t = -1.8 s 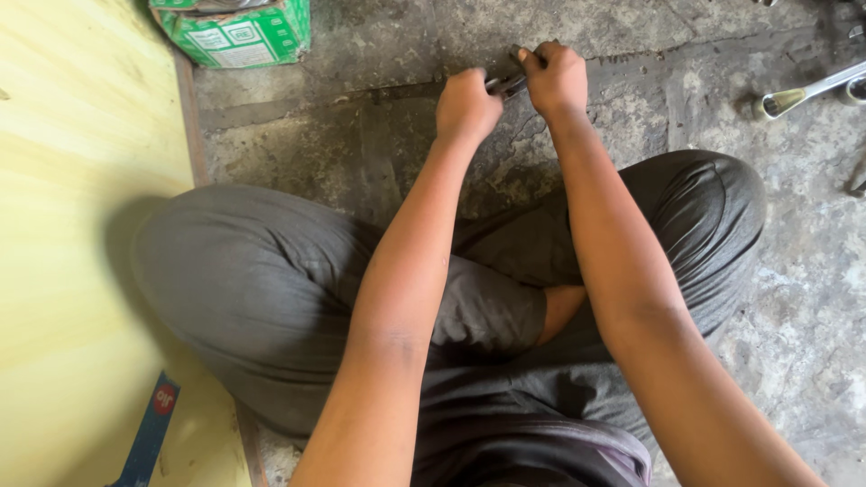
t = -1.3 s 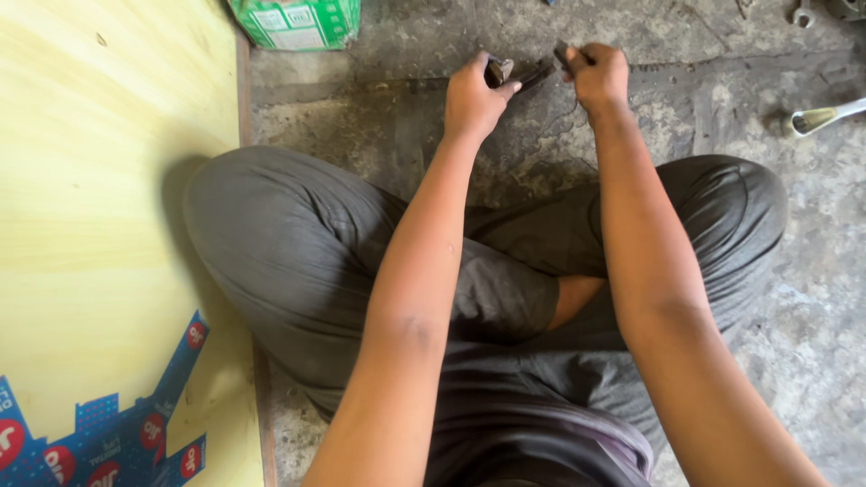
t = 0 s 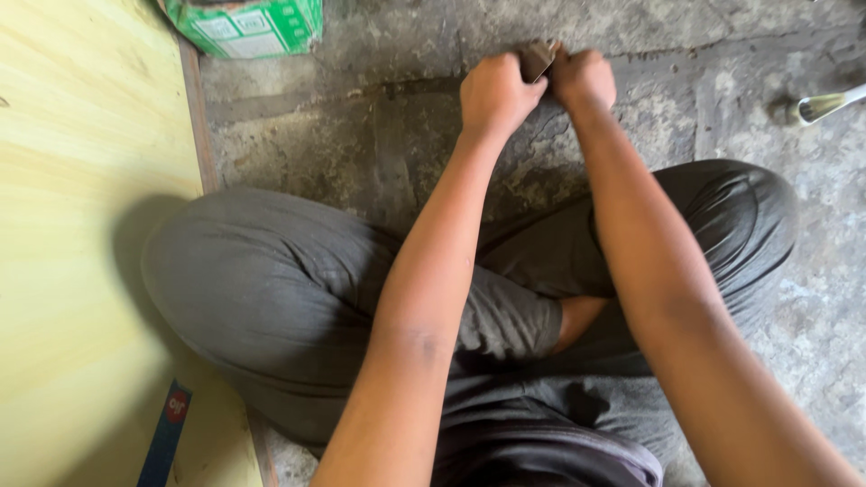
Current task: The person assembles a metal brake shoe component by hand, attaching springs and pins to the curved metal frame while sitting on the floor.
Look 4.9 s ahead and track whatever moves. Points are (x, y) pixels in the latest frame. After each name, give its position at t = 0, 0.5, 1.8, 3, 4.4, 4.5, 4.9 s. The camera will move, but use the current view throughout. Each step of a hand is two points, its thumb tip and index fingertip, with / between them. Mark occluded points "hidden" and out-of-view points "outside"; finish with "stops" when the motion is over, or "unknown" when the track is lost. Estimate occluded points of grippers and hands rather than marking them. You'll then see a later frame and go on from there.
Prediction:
small flat dark metal file: hidden hidden hidden (556, 67) (554, 65) (551, 63) (570, 54)
right hand: (553, 46)/(570, 62) (552, 58)/(568, 69) (550, 49)/(570, 71) (555, 48)/(568, 75) (549, 48)/(564, 75) (550, 51)/(564, 76) (550, 57)/(562, 83)

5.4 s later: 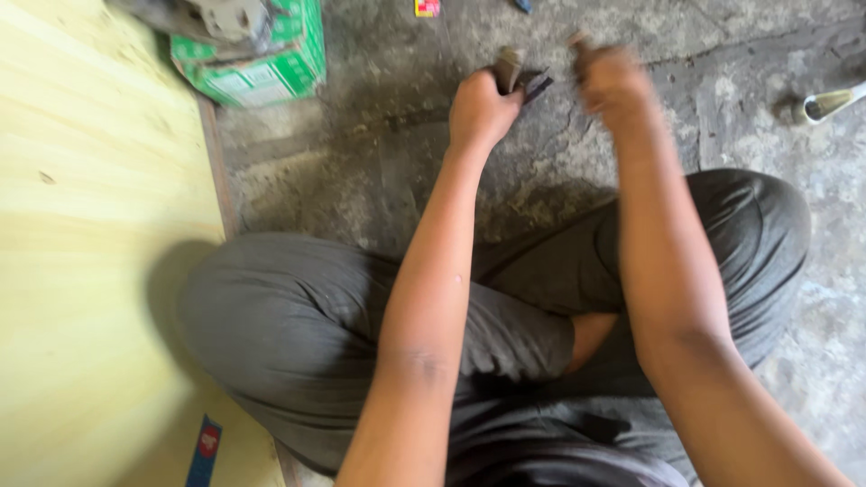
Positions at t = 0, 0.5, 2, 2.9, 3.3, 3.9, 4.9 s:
curved metal brake shoe frame: (517, 77) (548, 49) (577, 40) (538, 36) (536, 38) (539, 35) (515, 28)
small flat dark metal file: (579, 54) outside outside outside outside outside outside
left hand: (520, 88)/(502, 93) (535, 58)/(532, 44) (554, 51)/(564, 44) (528, 57)/(529, 7) (552, 62)/outside (538, 55)/outside (511, 47)/(519, 38)
right hand: (586, 49)/(584, 71) outside/(631, 19) outside/(625, 19) outside outside outside outside

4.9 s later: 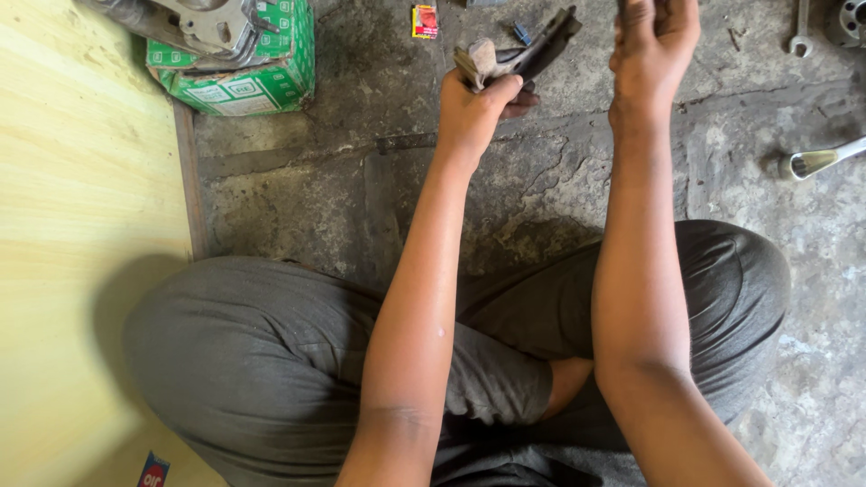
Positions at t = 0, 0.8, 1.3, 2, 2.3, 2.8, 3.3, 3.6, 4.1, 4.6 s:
curved metal brake shoe frame: (521, 57) (504, 58) (480, 62) (498, 103) (497, 105) (490, 100) (491, 93) (494, 95) (495, 102) (481, 93)
small flat dark metal file: (624, 14) (535, 21) (514, 68) (523, 117) (521, 118) (515, 114) (512, 112) (514, 119) (520, 126) (500, 134)
left hand: (516, 77)/(524, 68) (507, 79)/(512, 74) (492, 79)/(484, 82) (512, 123)/(479, 122) (502, 119)/(484, 122) (498, 112)/(479, 117) (500, 109)/(481, 113) (504, 107)/(482, 112) (505, 106)/(481, 109) (498, 94)/(479, 98)
right hand: outside (542, 27)/(542, 19) (526, 93)/(518, 81) (519, 133)/(520, 126) (516, 134)/(513, 115) (518, 137)/(513, 112) (513, 132)/(508, 111) (518, 135)/(514, 115) (516, 139)/(514, 112) (508, 151)/(502, 123)

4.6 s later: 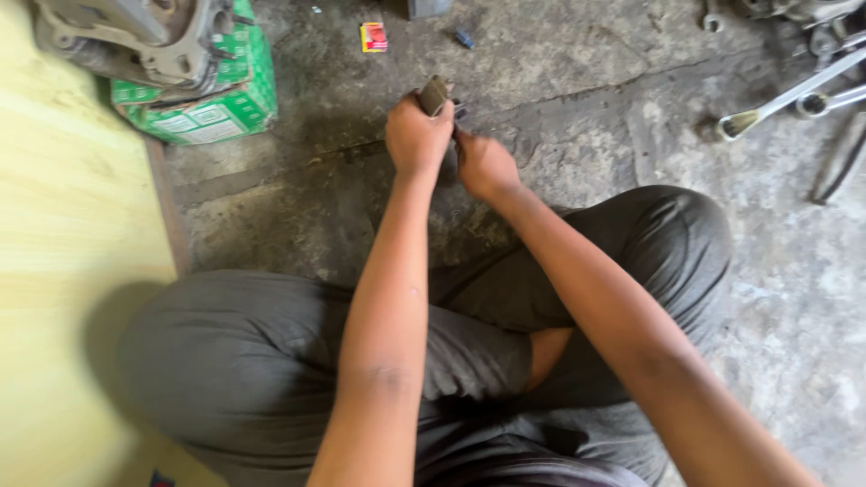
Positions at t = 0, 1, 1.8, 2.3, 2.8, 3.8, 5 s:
curved metal brake shoe frame: (434, 97) (460, 112) (442, 99) (429, 90) (441, 93) (446, 94) (447, 107)
small flat dark metal file: (459, 134) hidden hidden (483, 86) (469, 103) (473, 106) (476, 117)
right hand: (468, 147)/(458, 124) (480, 141)/(491, 129) unknown

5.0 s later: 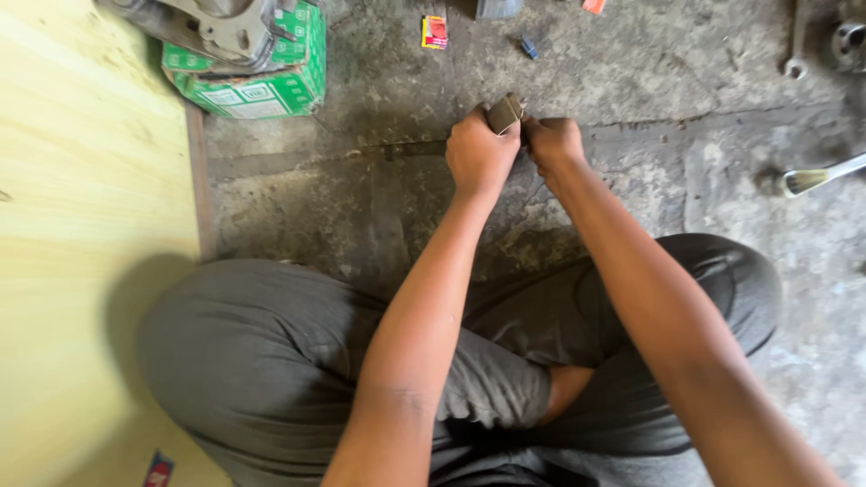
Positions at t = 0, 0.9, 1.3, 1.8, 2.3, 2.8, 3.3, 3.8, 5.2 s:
right hand: (527, 118)/(531, 142) (527, 115)/(530, 137) (527, 111)/(534, 136) (530, 112)/(531, 135) (525, 112)/(532, 121) (526, 112)/(536, 127) (525, 114)/(528, 136) stops

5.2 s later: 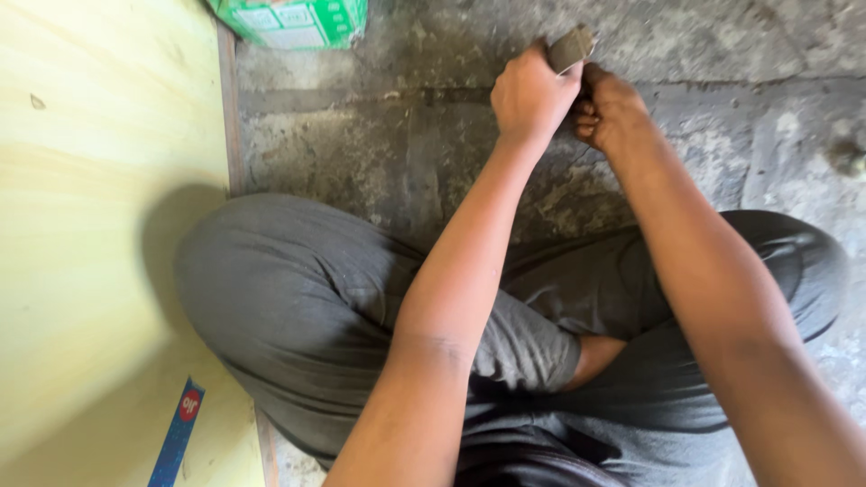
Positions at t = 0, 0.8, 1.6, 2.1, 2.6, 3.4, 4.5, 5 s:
curved metal brake shoe frame: (570, 49) (563, 51) (565, 50) (559, 45) (558, 46) outside (604, 34) (564, 60)
small flat dark metal file: hidden (584, 72) (584, 83) (580, 64) (615, 45) (716, 20) (700, 29) (610, 57)
left hand: (576, 54)/(550, 58) (572, 54)/(549, 60) (573, 52)/(548, 59) (571, 50)/(546, 58) (572, 38)/(548, 51) (678, 31)/(661, 17) (594, 58)/(589, 50) (571, 74)/(547, 64)
right hand: (582, 60)/(579, 85) (578, 63)/(577, 89) (581, 60)/(579, 95) (578, 54)/(564, 82) (618, 19)/(615, 68) (715, 13)/(688, 30) (690, 35)/(681, 34) (613, 53)/(625, 83)

